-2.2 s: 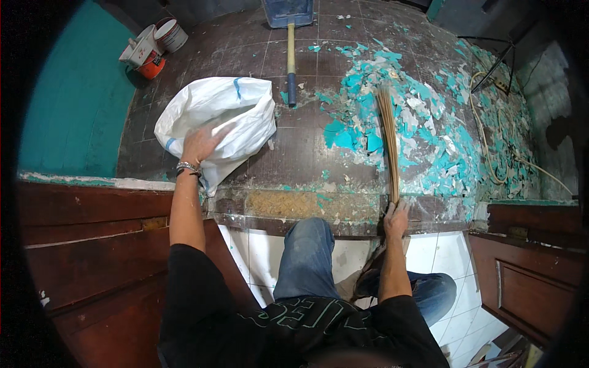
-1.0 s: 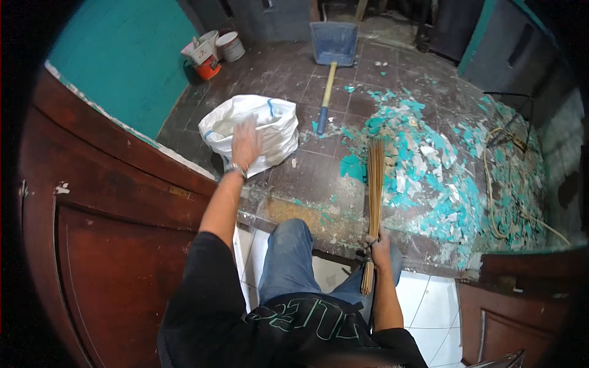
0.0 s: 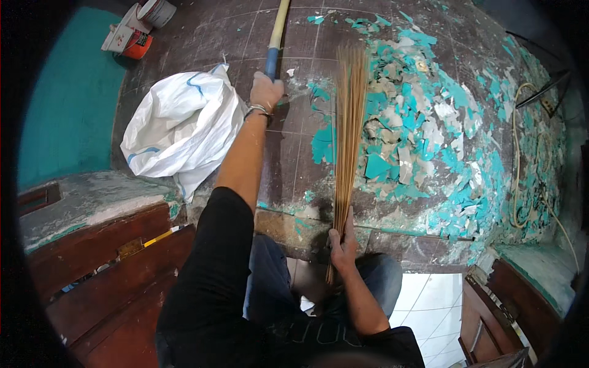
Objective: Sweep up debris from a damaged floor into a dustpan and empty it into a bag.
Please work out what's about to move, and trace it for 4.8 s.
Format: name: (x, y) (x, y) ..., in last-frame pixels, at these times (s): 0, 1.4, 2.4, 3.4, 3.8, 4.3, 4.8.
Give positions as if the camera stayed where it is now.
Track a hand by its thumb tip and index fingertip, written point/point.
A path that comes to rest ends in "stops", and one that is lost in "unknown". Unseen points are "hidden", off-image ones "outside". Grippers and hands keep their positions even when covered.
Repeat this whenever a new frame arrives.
blue long-handled dustpan: (279, 23) hidden hidden hidden outside outside (385, 274)
stick broom: (346, 156) (297, 279) (328, 299) (406, 298) (444, 280) (489, 230) (444, 172)
left hand: (275, 83)/(260, 80) outside outside unknown
right hand: (333, 230)/(348, 210) (306, 325)/(305, 310) (335, 344)/(338, 327) (391, 359)/(405, 343) (414, 344)/(431, 329) (474, 291)/(492, 273) (447, 222)/(455, 202)

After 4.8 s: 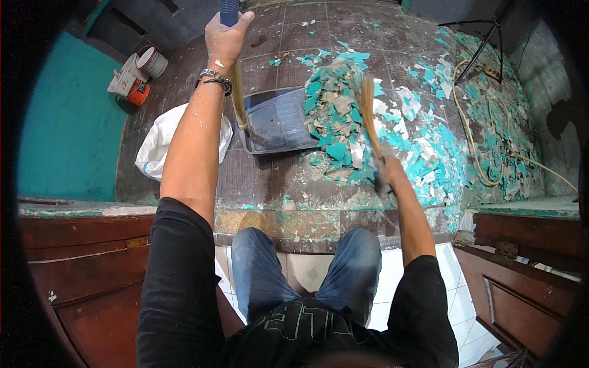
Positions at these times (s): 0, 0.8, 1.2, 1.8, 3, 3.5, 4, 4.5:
white woven sack: (179, 143) (179, 143) (179, 143) (179, 143) (179, 143) (179, 143) (179, 143) (189, 153)
blue long-handled dustpan: (279, 121) (259, 127) (253, 137) (249, 139) (210, 192) (181, 258) (169, 244) (166, 241)
stick broom: (373, 133) (346, 148) (311, 162) (371, 171) (333, 189) (383, 208) stops
left hand: (249, 13)/(240, 20) (210, 32)/(204, 38) (207, 38)/(200, 44) (193, 70)/(192, 75) (124, 168)/(124, 172) (121, 237)/(127, 241) (171, 266)/(163, 245) (144, 207)/(137, 199)
right hand: (377, 159)/(380, 145) (357, 174)/(353, 152) (346, 203)/(333, 179) (370, 219)/(376, 203) (332, 255)/(336, 229) (269, 264)/(286, 236) (192, 239)/(191, 227) (194, 264)/(198, 261)

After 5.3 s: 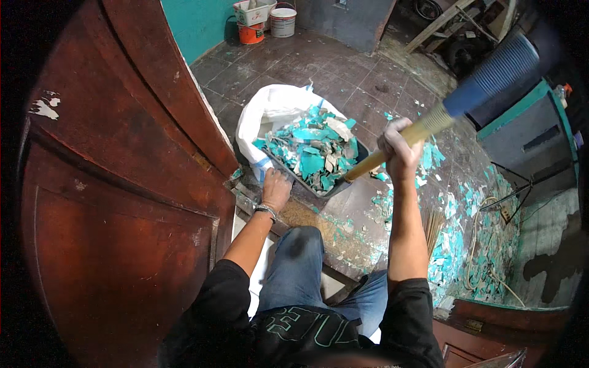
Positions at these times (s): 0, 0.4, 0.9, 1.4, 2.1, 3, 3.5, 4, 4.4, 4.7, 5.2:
white woven sack: (276, 120) (284, 119) (277, 121) (269, 116) (277, 118) (296, 147) (310, 144) (333, 135) stops
blue long-handled dustpan: (315, 155) (312, 154) (305, 138) (302, 142) (311, 128) (343, 125) (376, 142) (465, 225) (463, 289) (456, 294) (463, 284)
stick broom: (432, 230) (432, 230) (432, 230) (432, 230) (432, 230) (432, 230) (432, 230) (432, 230) (432, 230) (427, 239) (424, 243)
left hand: (285, 184)/(284, 185) (278, 142)/(270, 134) (279, 96)/(274, 90) (284, 105)/(289, 100) (299, 100)/(304, 96) (306, 151)/(295, 142) (301, 157)/(286, 148) (456, 222)/(446, 178) (491, 230)/(484, 224) (484, 257)/(474, 262) (467, 254)/(462, 258)
right hand: (390, 131)/(394, 134) (365, 118)/(369, 119) (357, 102)/(359, 103) (368, 110)/(371, 111) (379, 100)/(384, 102) (290, 82)/(296, 76) (354, 59)/(359, 57) (486, 193)/(495, 185) (460, 289)/(475, 284) (435, 314)/(448, 309) (432, 312)/(436, 309)

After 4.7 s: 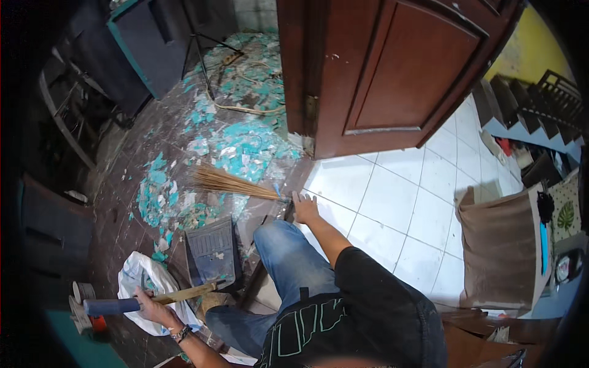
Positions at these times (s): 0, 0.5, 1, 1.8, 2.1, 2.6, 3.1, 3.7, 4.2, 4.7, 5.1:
blue long-handled dustpan: (212, 256) (186, 267) (135, 277) (84, 241) (97, 226) (104, 227) (99, 234) (113, 220) (121, 205) (144, 200) (162, 179)
stick broom: (247, 188) (249, 195) (243, 237) (182, 231) (187, 259) (207, 204) (161, 237) (204, 176) (220, 186) (279, 151) (258, 167)
left hand: (136, 287)/(144, 291) (137, 306)/(140, 312) unknown
right hand: (297, 212)/(295, 190) (280, 232)/(283, 220) (262, 237)/(267, 228) (179, 263)/(177, 248) (177, 265)/(170, 254) (192, 231)/(192, 218) (149, 241)/(145, 231) (172, 202)/(177, 193) (197, 209)/(198, 196) (265, 172)/(262, 159) (253, 180)/(245, 168)

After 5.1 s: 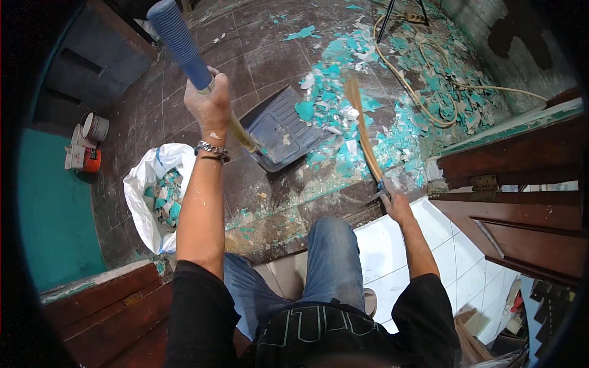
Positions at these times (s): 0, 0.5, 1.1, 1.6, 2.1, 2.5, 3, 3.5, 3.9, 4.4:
blue long-handled dustpan: (281, 131) (275, 132) (261, 146) (241, 156) (246, 169) (240, 183) (214, 151) (242, 106) (250, 99) (228, 117)
stick broom: (365, 143) (358, 141) (340, 168) (310, 188) (368, 196) (291, 197) (383, 91) (338, 106) (319, 132) (299, 172)
left hand: (219, 73)/(216, 74) (198, 59)/(196, 60) (250, 33)/(240, 30) (199, 63)/(192, 62) (175, 129)/(173, 130) (158, 150)/(156, 151) (127, 129)/(126, 128) (180, 54)/(179, 55) (180, 66)/(178, 68) (166, 89)/(163, 90)
right hand: (383, 195)/(385, 174) (397, 201)/(395, 177) (374, 221)/(372, 198) (368, 249)/(361, 225) (383, 263)/(388, 243) (352, 259)/(347, 236) (408, 143)/(410, 124) (375, 139)/(367, 120) (375, 175)/(363, 155) (397, 218)/(385, 196)

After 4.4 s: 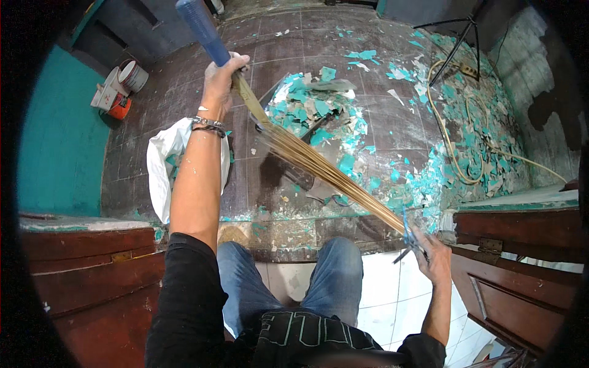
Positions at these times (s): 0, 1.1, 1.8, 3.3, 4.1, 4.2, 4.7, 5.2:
white woven sack: (175, 170) (175, 170) (178, 197) (176, 164) stops
blue long-handled dustpan: (299, 109) (184, 230) (103, 234) hidden hidden hidden hidden hidden
stick broom: (341, 182) (235, 298) hidden (387, 246) (455, 253) (396, 249) (398, 237) (409, 197)
left hand: (245, 57)/(240, 57) (141, 237)/(136, 230) (139, 246)/(128, 232) unknown
right hand: (418, 249)/(415, 226) (205, 249)/(215, 237) (80, 222)/(78, 207) (411, 318)/(416, 295) (499, 322)/(494, 289) (452, 344)/(451, 306) (462, 341)/(459, 290) (421, 259)/(422, 233)

